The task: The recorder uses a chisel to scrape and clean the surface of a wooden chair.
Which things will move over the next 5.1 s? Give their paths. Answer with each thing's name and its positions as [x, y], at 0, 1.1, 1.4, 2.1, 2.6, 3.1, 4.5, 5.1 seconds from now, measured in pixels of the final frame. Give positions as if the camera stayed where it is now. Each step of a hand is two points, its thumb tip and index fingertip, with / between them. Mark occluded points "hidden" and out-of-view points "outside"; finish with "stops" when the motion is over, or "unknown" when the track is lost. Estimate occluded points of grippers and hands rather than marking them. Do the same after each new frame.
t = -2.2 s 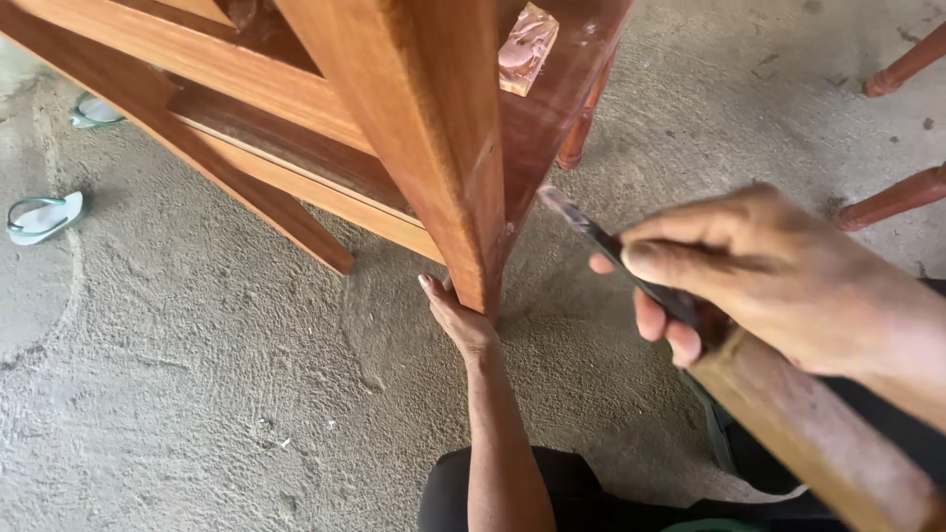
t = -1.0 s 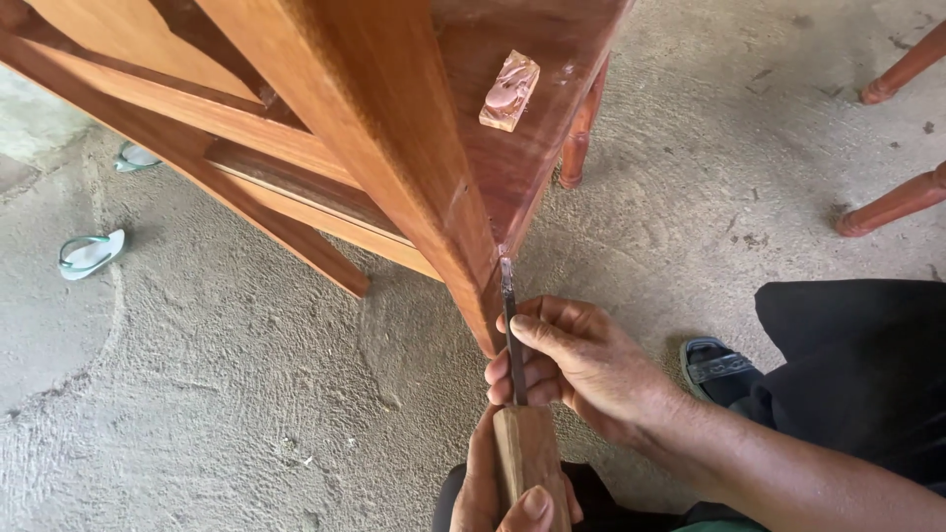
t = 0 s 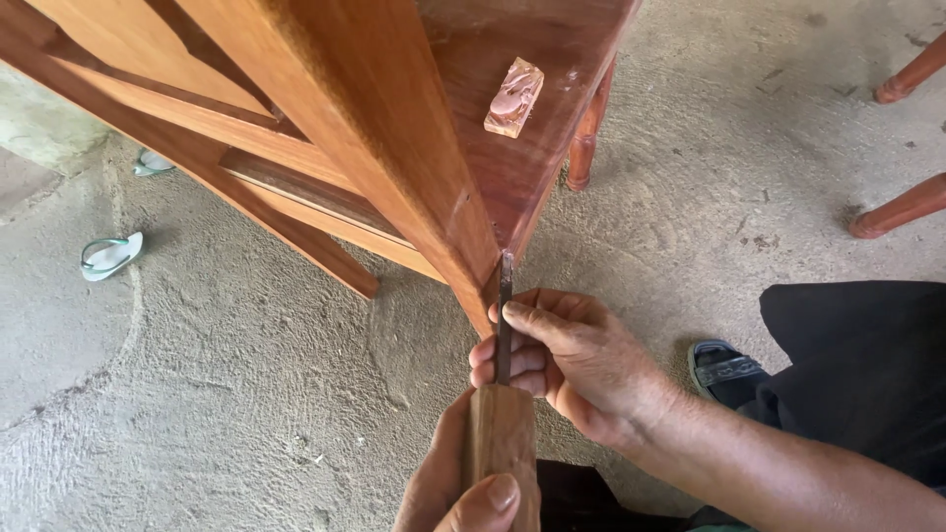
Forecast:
chisel with wooden handle: [503, 405] [514, 419] [518, 420] [593, 413] [670, 388] [713, 336] [705, 339] [704, 340]
left hand: [516, 487]/[491, 384] [526, 491]/[494, 389] [534, 488]/[495, 393] [602, 477]/[558, 393] [539, 348]/[459, 361] [568, 240]/[427, 312] [459, 412]/[453, 416] [393, 406]/[437, 417]
right hand: [516, 303]/[499, 319] [523, 317]/[503, 335] [524, 314]/[504, 331] [574, 318]/[556, 325] [633, 300]/[615, 305] [671, 256]/[650, 262] [653, 272]/[635, 279] [602, 288]/[599, 309]

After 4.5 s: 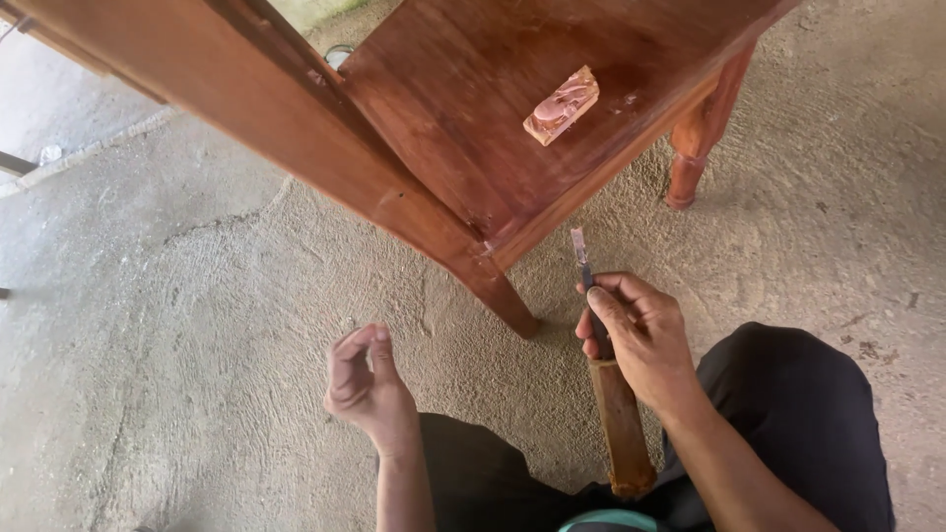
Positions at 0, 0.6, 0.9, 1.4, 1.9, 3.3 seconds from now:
chisel with wooden handle: [609, 375] [598, 373] [583, 367] [590, 383] [581, 372] [589, 384]
left hand: [384, 331]/[378, 331] [364, 310]/[392, 334] [401, 309]/[400, 307] [392, 309]/[395, 301] [396, 313]/[398, 311] [362, 314]/[375, 320]
right hand: [592, 296]/[578, 296] [532, 289]/[530, 307] [518, 285]/[520, 301] [514, 296]/[522, 311] stops

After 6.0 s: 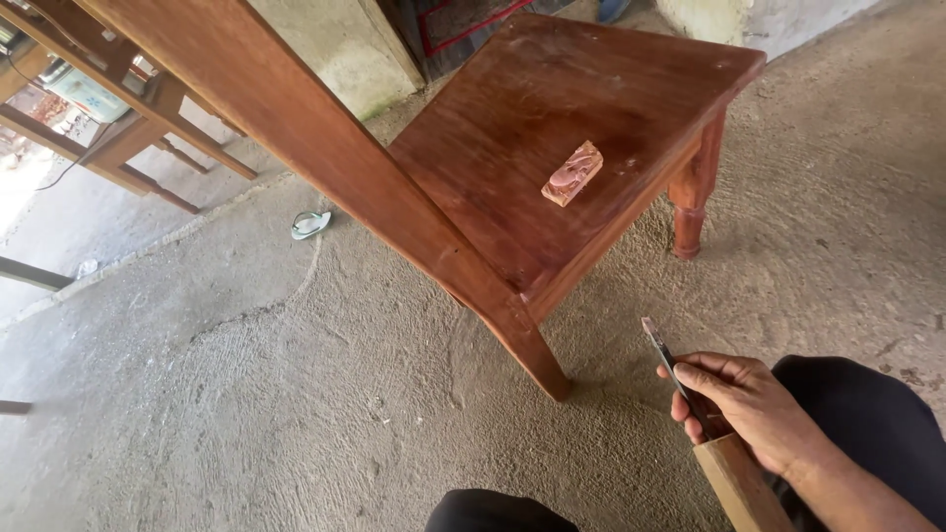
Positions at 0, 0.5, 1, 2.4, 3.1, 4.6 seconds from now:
chisel with wooden handle: [721, 449] [717, 442] [656, 353] [519, 278] [531, 283] [532, 289]
right hand: [682, 364]/[661, 377] [684, 365]/[668, 377] [691, 350]/[676, 357] [521, 293]/[529, 275] [540, 298]/[546, 289] [541, 310]/[548, 305]

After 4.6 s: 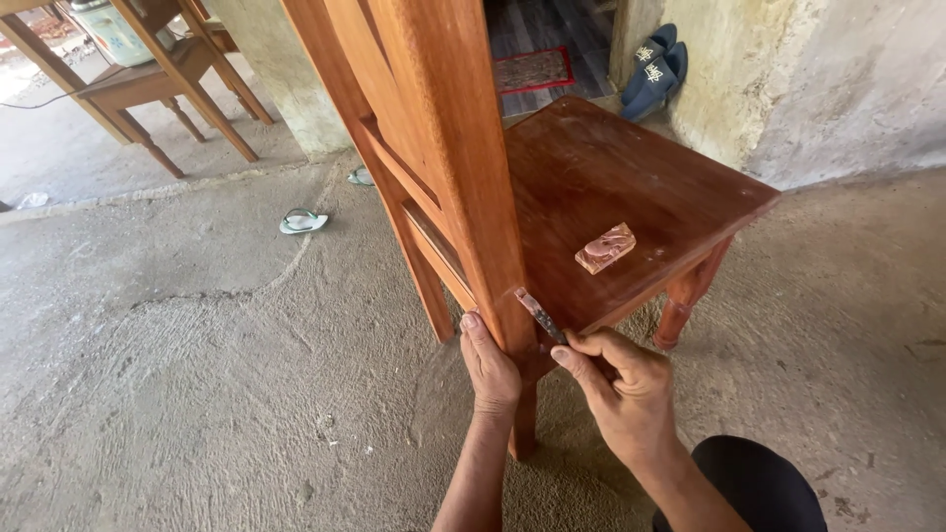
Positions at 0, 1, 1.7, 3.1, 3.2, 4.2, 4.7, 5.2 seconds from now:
chisel with wooden handle: [556, 332] [652, 487] [650, 453] [656, 441] [658, 441] [785, 369] [808, 241] [761, 254]
wooden chair with carved back splat: [517, 236] [507, 225] [483, 224] [489, 217] [488, 219] [515, 230] [557, 231] [579, 235]
left hand: [467, 314]/[503, 303] [480, 306]/[507, 306] [473, 303]/[507, 304] [467, 306]/[504, 301] [468, 309]/[504, 307] [525, 312]/[537, 307] [488, 321]/[521, 326] [490, 334]/[533, 327]
right hand: [559, 354]/[567, 351] [601, 382]/[594, 392] [551, 328]/[548, 354] [557, 331]/[550, 357] [560, 323]/[557, 349] [795, 279]/[774, 283] [811, 219]/[781, 229] [776, 243]/[751, 260]

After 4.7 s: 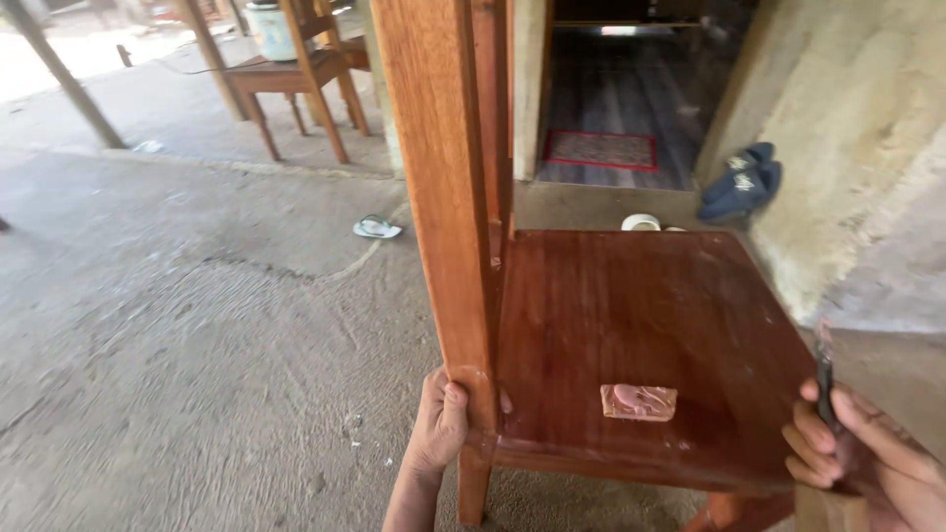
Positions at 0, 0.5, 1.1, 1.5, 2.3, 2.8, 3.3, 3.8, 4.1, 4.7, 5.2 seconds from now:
chisel with wooden handle: [831, 421] [775, 414] [782, 478] [760, 496] [818, 522] outside outside outside outside outside outside
wooden chair with carved back splat: [547, 325] [570, 334] [577, 339] [550, 325] [633, 407] [693, 407] [725, 457] [691, 465] [688, 456] [686, 449] [686, 474]
left hand: [455, 386]/[495, 397] [454, 398]/[507, 401] [456, 398]/[509, 387] [477, 404]/[516, 404] outside outside [418, 300]/[365, 246] [487, 231]/[476, 223] [463, 226]/[430, 207] [467, 236]/[453, 224] [470, 239]/[455, 224]
right hand: [841, 398]/[804, 396] [796, 408]/[762, 416] [801, 474]/[784, 463] [799, 419]/[776, 412] [902, 402]/[887, 388] outside outside outside outside outside outside

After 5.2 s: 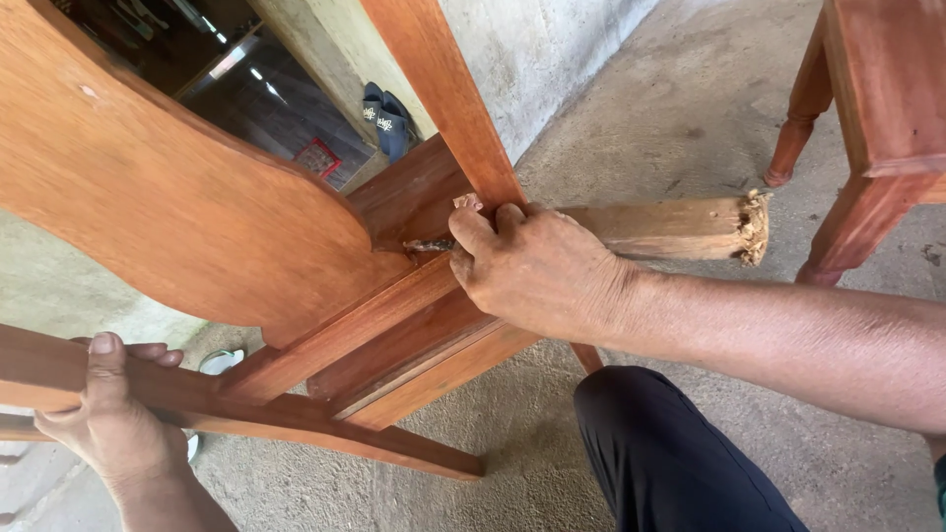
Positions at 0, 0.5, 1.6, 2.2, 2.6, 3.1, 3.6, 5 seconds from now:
chisel with wooden handle: [613, 232] [631, 233] [622, 244] [630, 243] [624, 247] [631, 252] [623, 241] [615, 248]
right hand: [491, 265]/[486, 240] [519, 280]/[520, 263] [502, 268]/[499, 242] [520, 253]/[494, 238] [490, 263]/[488, 239] [530, 267]/[514, 254] [498, 261]/[489, 238] [496, 267]/[480, 243]

